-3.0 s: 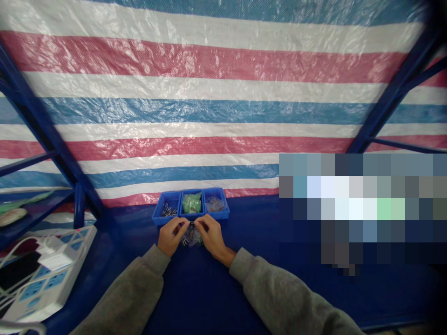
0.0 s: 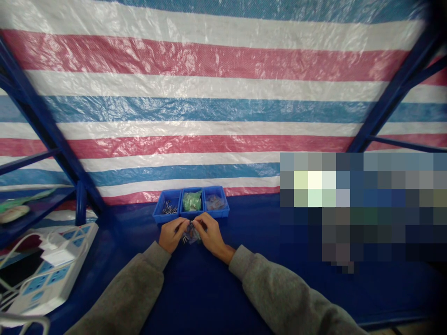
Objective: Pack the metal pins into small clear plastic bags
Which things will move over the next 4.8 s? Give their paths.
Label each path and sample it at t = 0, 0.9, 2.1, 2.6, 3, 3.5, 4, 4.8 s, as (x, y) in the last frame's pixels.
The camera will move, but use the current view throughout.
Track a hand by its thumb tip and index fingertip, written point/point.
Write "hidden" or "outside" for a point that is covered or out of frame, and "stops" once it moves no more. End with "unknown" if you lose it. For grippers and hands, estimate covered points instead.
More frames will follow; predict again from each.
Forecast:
left hand: (188, 223)/(189, 227) (189, 224)/(191, 223) (186, 220)/(186, 220) (190, 225)/(192, 223) (189, 223)/(187, 220) stops

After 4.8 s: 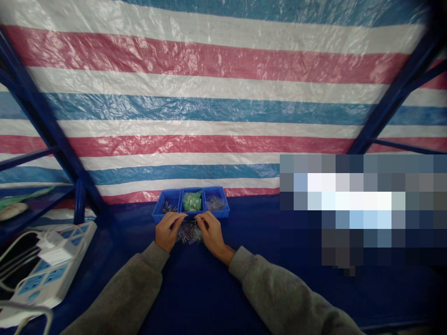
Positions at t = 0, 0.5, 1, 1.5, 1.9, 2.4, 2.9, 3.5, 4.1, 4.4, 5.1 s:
left hand: (183, 219)/(186, 217) (186, 222)/(187, 215) (186, 222)/(187, 216) (186, 221)/(187, 223) (187, 222)/(187, 225) (187, 222)/(189, 225) (187, 223)/(189, 228) (188, 224)/(190, 229) (187, 222)/(187, 230) (186, 223)/(187, 229) (185, 222)/(187, 223)
right hand: (200, 219)/(195, 220) (193, 225)/(191, 225) (196, 222)/(193, 224) (196, 221)/(194, 225) (196, 222)/(194, 228) (196, 222)/(193, 229) (196, 222)/(192, 226) (197, 221)/(193, 225) (198, 221)/(193, 226) (197, 222)/(193, 226) (195, 225)/(192, 229)

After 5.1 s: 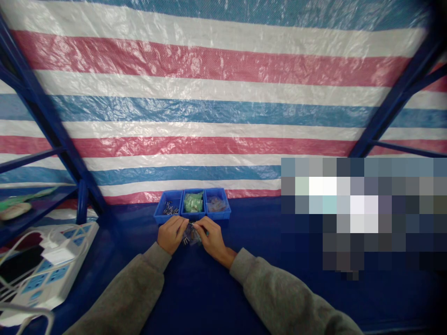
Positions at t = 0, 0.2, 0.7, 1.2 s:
right hand: (197, 226)/(193, 230) (197, 226)/(194, 231) (196, 225)/(192, 229) (202, 220)/(197, 219)

